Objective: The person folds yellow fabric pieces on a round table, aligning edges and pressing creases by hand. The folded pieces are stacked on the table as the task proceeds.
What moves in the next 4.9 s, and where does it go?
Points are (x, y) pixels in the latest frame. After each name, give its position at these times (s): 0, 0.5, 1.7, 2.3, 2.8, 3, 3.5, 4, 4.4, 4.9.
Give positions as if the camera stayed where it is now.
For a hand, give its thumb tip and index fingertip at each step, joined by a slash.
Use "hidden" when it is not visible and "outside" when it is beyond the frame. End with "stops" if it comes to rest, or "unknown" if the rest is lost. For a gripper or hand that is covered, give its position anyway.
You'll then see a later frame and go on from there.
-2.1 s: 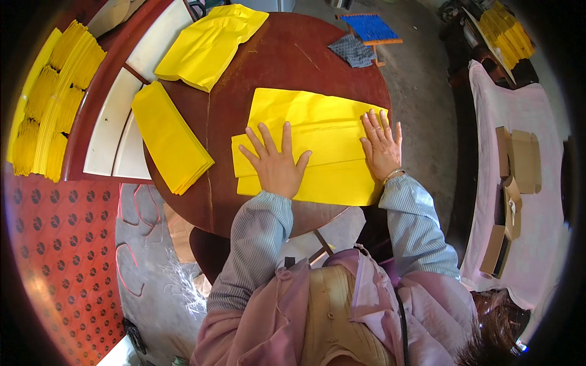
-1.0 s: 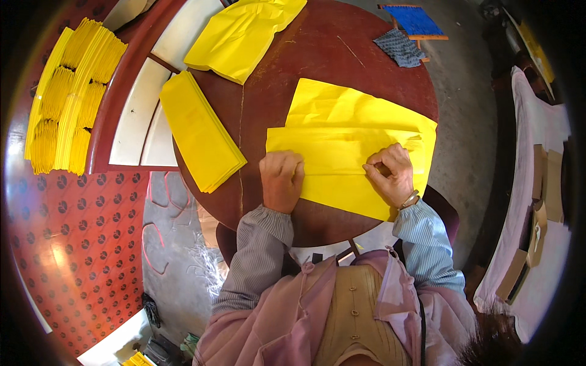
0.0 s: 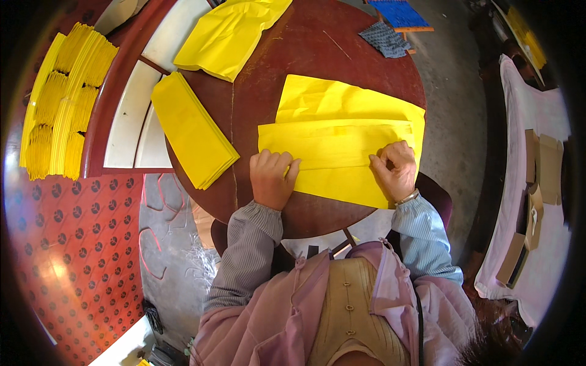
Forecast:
left hand: (296, 162)/(291, 163) (308, 169)/(321, 158) (307, 174)/(319, 165) (303, 177)/(303, 168) (297, 175)/(298, 165) (305, 167)/(306, 154) (315, 177)/(325, 166) (313, 165)/(306, 158) (314, 163)/(308, 143) (339, 160)/(327, 125)
right hand: (373, 158)/(382, 163) (342, 169)/(335, 155) (393, 165)/(388, 158) (373, 174)/(372, 167) (386, 162)/(391, 159) (387, 162)/(395, 160) (364, 175)/(361, 168) (389, 162)/(392, 159) (403, 165)/(406, 160) (407, 168)/(410, 161)

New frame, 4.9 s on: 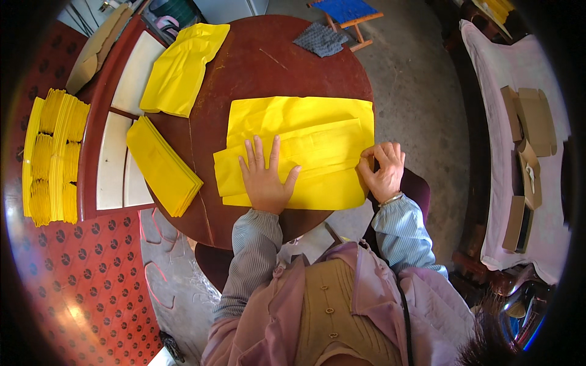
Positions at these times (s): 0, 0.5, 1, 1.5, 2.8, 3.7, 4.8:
folded yellow fabric strip: (290, 156) (288, 156) (291, 157) (291, 157) (280, 163) (170, 160) (172, 160)
left hand: (295, 167)/(275, 138) (297, 167)/(278, 137) (291, 167)/(248, 139) (285, 167)/(235, 142) (259, 166)/(255, 153) (153, 151)/(155, 148) (166, 131)/(150, 123)
right hand: (365, 160)/(367, 153) (290, 163)/(297, 131) (320, 154)/(334, 121) unknown

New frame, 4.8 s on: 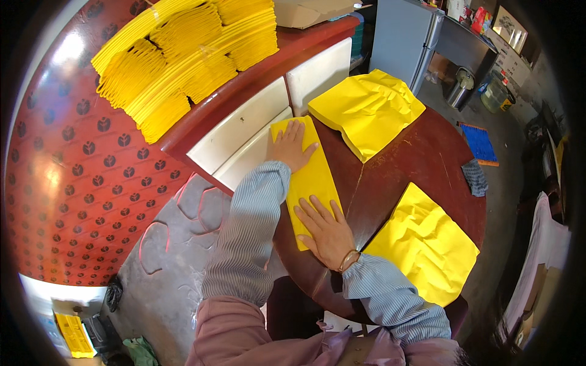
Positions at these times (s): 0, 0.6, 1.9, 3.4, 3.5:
left hand: (314, 146)/(301, 124) (305, 122)/(285, 103) unknown
right hand: (299, 237)/(297, 209) (298, 234)/(296, 205) (361, 326)/(359, 325) (463, 174)/(471, 161) (460, 174)/(468, 161)

